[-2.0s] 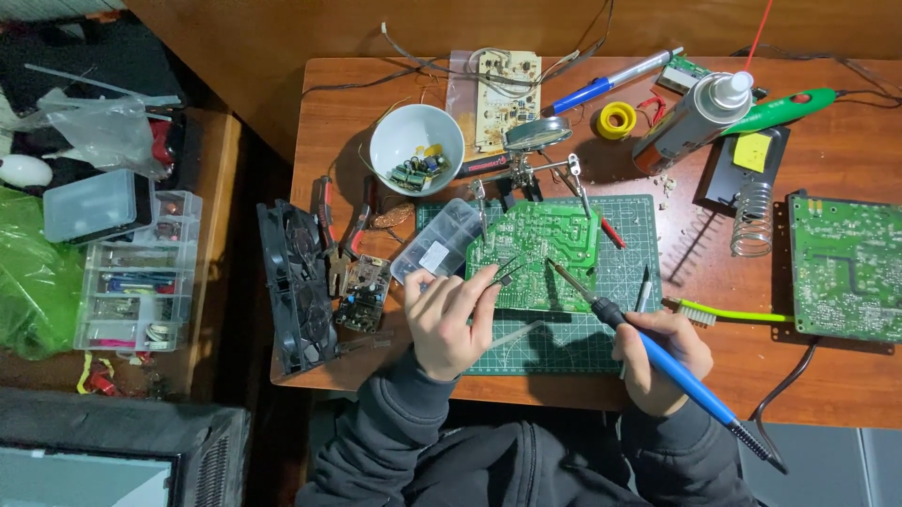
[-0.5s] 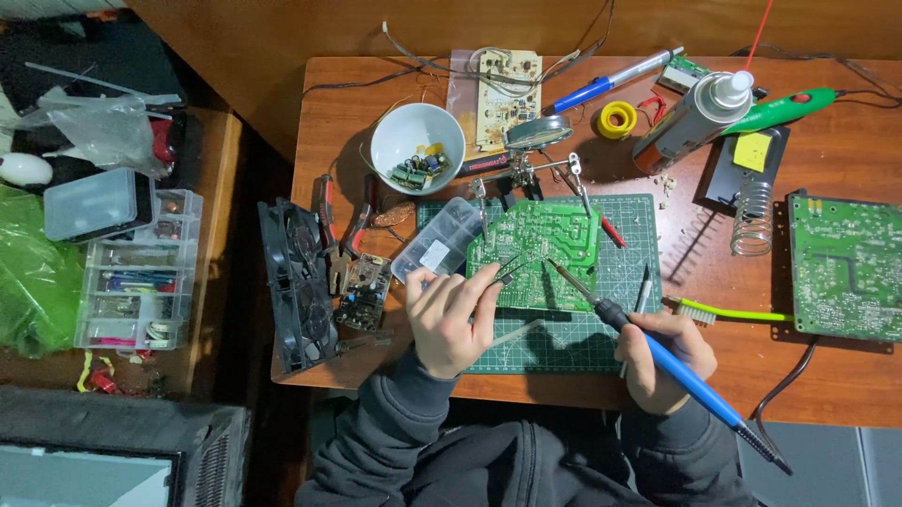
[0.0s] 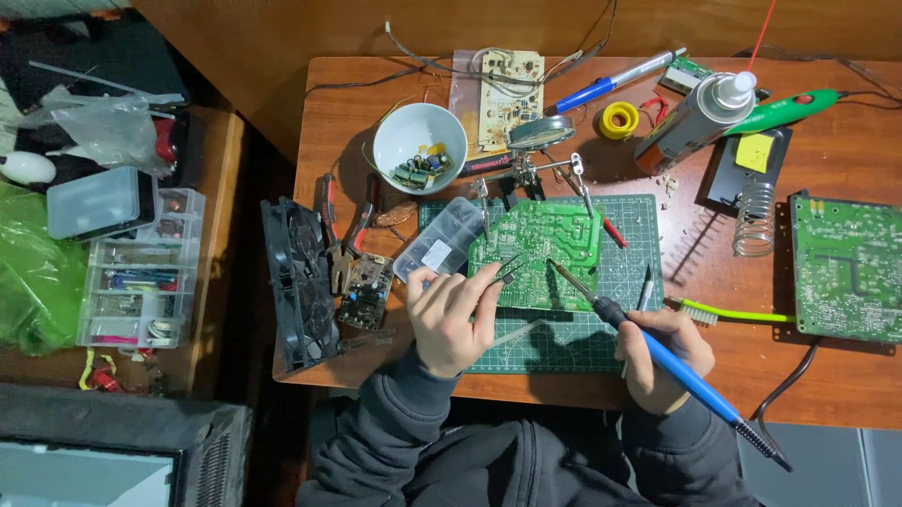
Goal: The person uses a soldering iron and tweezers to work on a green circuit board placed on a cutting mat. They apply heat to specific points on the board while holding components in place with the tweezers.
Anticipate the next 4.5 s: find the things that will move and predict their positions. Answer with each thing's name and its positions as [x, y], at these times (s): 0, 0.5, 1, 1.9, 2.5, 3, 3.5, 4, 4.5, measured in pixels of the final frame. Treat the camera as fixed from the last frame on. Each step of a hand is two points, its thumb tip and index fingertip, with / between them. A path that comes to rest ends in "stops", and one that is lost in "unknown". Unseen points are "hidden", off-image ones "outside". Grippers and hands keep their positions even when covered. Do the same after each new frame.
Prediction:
blue soldering iron: [667, 361] [667, 360] [668, 361] [666, 361] [693, 357] [698, 351] [686, 352] stops
black tweezers: [503, 270] [502, 271] [503, 271] [504, 274] [505, 274] [507, 287] [521, 312] stops
left hand: [499, 281]/[500, 266] [499, 280]/[499, 265] [499, 282]/[499, 264] [500, 285]/[500, 267] [500, 285]/[499, 269] [515, 300]/[512, 287] [531, 307]/[525, 299] stops
right hand: [627, 325]/[631, 314] [629, 324]/[632, 313] [633, 327]/[636, 315] [626, 322]/[630, 313] [661, 320]/[664, 318] [653, 304]/[659, 309] [636, 310]/[642, 313] [641, 309]/[647, 316] [647, 306]/[652, 314]

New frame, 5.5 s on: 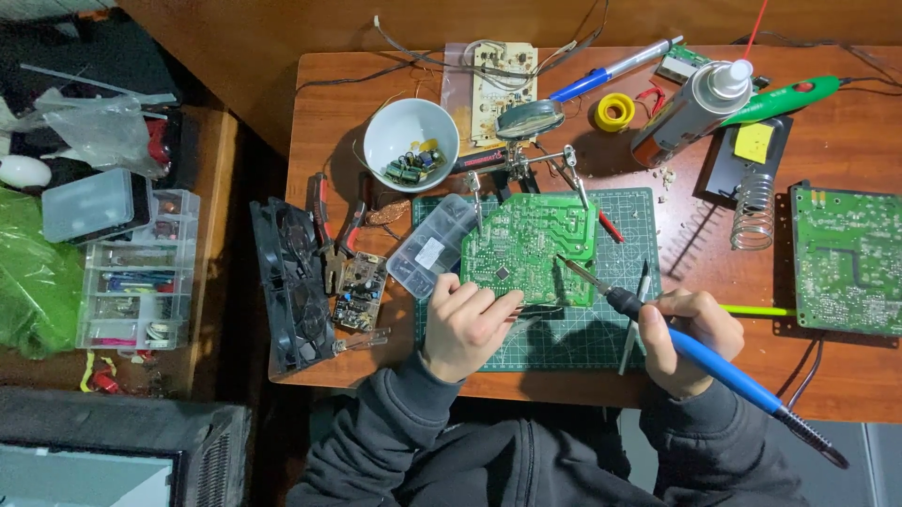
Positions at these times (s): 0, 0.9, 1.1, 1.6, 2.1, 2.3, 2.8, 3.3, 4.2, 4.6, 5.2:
left hand: [498, 293]/[516, 301] [518, 299]/[519, 299] [518, 299]/[519, 300] [518, 302]/[519, 302] [521, 302]/[519, 300] [520, 301]/[517, 300] [518, 297]/[517, 301] stops
right hand: [645, 309]/[658, 318] [639, 300]/[642, 309] [639, 300]/[642, 309] [641, 300]/[644, 312] [640, 298]/[645, 313] [647, 299]/[649, 312] stops

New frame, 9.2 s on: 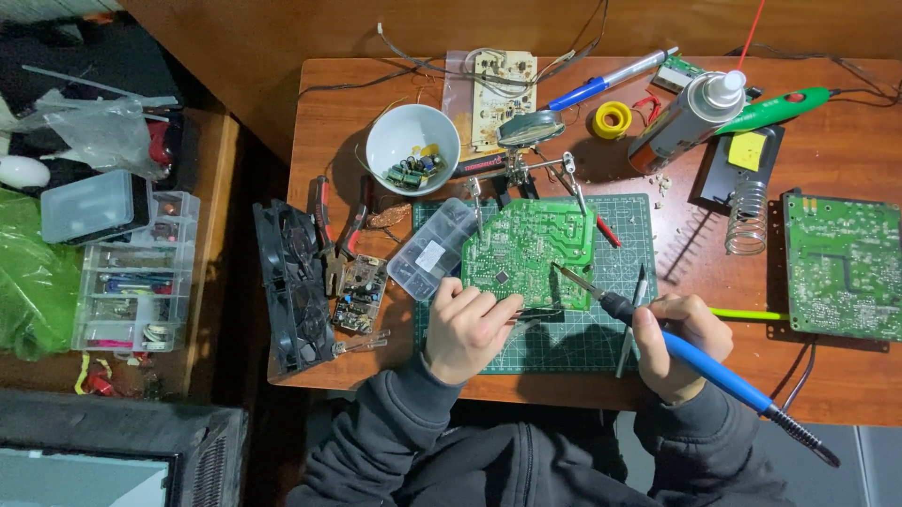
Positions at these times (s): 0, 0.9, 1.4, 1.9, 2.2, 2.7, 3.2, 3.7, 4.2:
blue soldering iron: [682, 351] [680, 357] [683, 357] [682, 355] [680, 355] [686, 355] [686, 355] [698, 363] [721, 380]
black tweezers: [520, 314] [520, 314] [520, 313] [520, 313] [521, 313] [520, 314] [520, 314] [522, 316] [555, 324]
left hand: [510, 300]/[517, 303] [512, 300]/[517, 304] [512, 301]/[517, 304] [514, 301]/[517, 304] [516, 301]/[517, 303] [512, 299]/[517, 304] [510, 300]/[518, 303] [542, 321]/[526, 300] [544, 328]/[553, 320]
right hand: [643, 305]/[647, 316] [638, 310]/[643, 322] [637, 310]/[642, 322] [639, 308]/[643, 321] [639, 306]/[643, 321] [643, 307]/[646, 319] [648, 308]/[649, 319] [675, 325]/[679, 335] [698, 343]/[705, 348]

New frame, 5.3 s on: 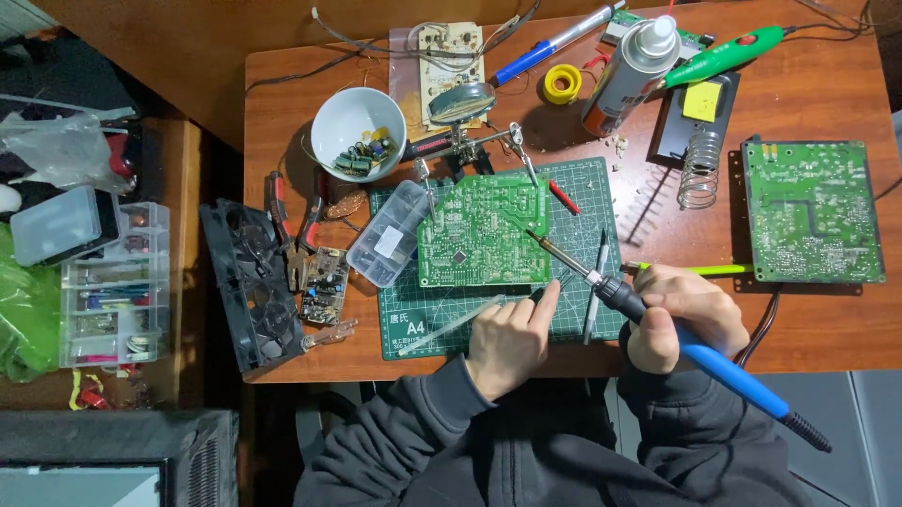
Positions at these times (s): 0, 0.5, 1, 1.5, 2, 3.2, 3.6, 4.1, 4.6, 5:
blue soldering iron: [674, 334] [670, 335] [677, 335] [666, 325] [651, 325] [629, 321] stops
black tweezers: [537, 294] [537, 293] [519, 309] [484, 254] stops
left hand: [535, 306]/[554, 281] [543, 306]/[554, 282] [521, 305]/[525, 293] [458, 277]/[480, 254] [452, 276]/[482, 254] [466, 280]/[491, 252] stops
right hand: [655, 306]/[660, 307] [652, 306]/[656, 309] [660, 304]/[667, 309] [645, 297]/[651, 297] [621, 292]/[628, 292] [588, 276]/[593, 289] [590, 275]/[595, 290] [587, 274]/[592, 290] [587, 271]/[592, 283] [588, 271]/[596, 283]

